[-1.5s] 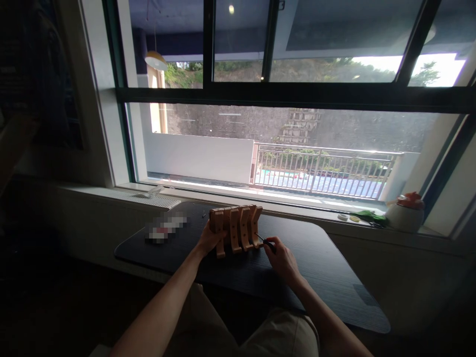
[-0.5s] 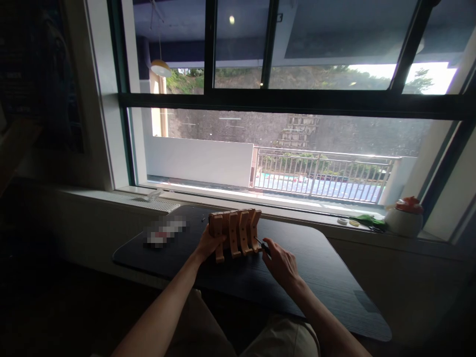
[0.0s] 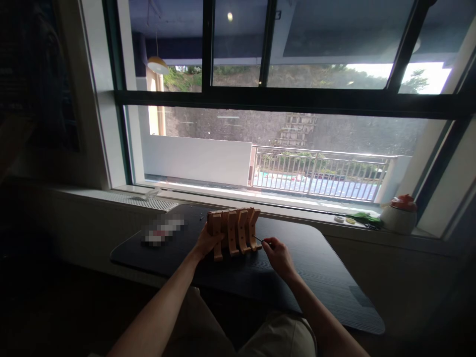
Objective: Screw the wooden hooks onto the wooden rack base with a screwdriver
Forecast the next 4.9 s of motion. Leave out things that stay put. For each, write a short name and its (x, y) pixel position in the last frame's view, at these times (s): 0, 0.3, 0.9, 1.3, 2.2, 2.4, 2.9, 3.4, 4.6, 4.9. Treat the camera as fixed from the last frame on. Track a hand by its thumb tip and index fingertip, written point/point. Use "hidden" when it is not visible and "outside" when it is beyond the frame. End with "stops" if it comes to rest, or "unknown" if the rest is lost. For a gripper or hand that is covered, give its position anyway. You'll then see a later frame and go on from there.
right hand: (265, 242)/(264, 242) (265, 247)/(266, 239) (267, 245)/(265, 244) (269, 254)/(267, 245) (269, 253)/(268, 242) (269, 252)/(268, 246) (271, 247)/(271, 245) (267, 252)/(264, 245) stops

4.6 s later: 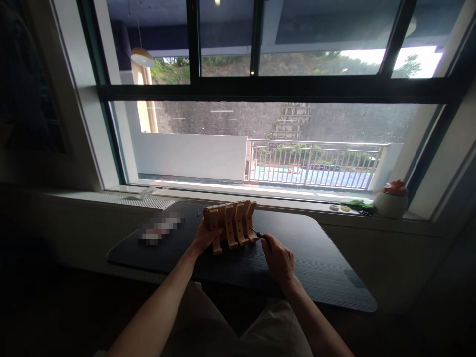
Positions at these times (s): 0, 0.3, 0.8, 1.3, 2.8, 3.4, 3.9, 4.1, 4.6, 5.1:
small black screwdriver: (262, 237) (262, 238) (262, 237) (261, 237) (262, 240) (262, 238) (265, 242) (263, 240) (256, 226) (246, 216)
left hand: (222, 230)/(215, 219) (222, 230)/(215, 220) (221, 230)/(214, 220) (222, 230)/(215, 220) (221, 230)/(214, 220) (221, 230)/(214, 219) (221, 229)/(214, 219) (222, 230)/(215, 219) (221, 227)/(220, 231) (237, 217)/(232, 218)
right hand: (265, 241)/(263, 236) (265, 244)/(261, 232) (264, 241)/(263, 237) (265, 243)/(260, 236) (264, 244)/(262, 236) (264, 242)/(261, 238) (263, 243)/(261, 236) (263, 243)/(261, 236) (257, 216)/(259, 219) (245, 213)/(246, 207)

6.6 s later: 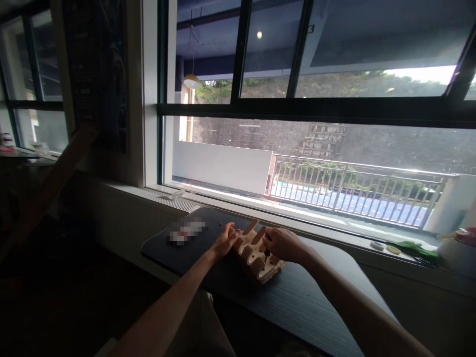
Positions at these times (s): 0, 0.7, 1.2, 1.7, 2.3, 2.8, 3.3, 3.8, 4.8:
wooden rack with hooks: (257, 254) (268, 263) stops
left hand: (239, 229)/(236, 224) (253, 259)/(255, 247) (256, 258)/(258, 247) (251, 261)/(257, 253) (252, 261)/(256, 258) stops
right hand: (263, 237)/(267, 242) (253, 233)/(255, 236) (257, 238)/(261, 239) (258, 239)/(259, 239) (257, 238)/(258, 239) (256, 237)/(257, 237) (257, 236)/(260, 238) (256, 235)/(261, 237) (258, 237)/(262, 234)

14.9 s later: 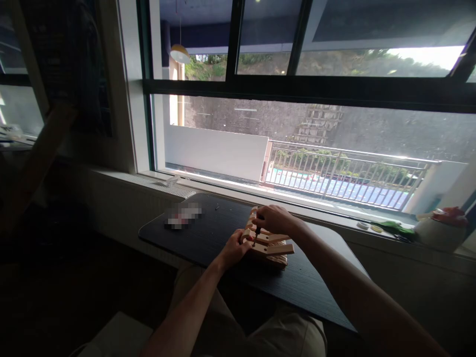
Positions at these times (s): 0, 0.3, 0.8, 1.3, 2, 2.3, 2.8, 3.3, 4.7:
right hand: (255, 220)/(259, 223) (254, 221)/(256, 221) (251, 220)/(256, 218) (257, 225)/(262, 222) (253, 222)/(255, 218) (254, 220)/(260, 220) (256, 222)/(259, 218) (252, 223)/(254, 218) (260, 228)/(264, 224)

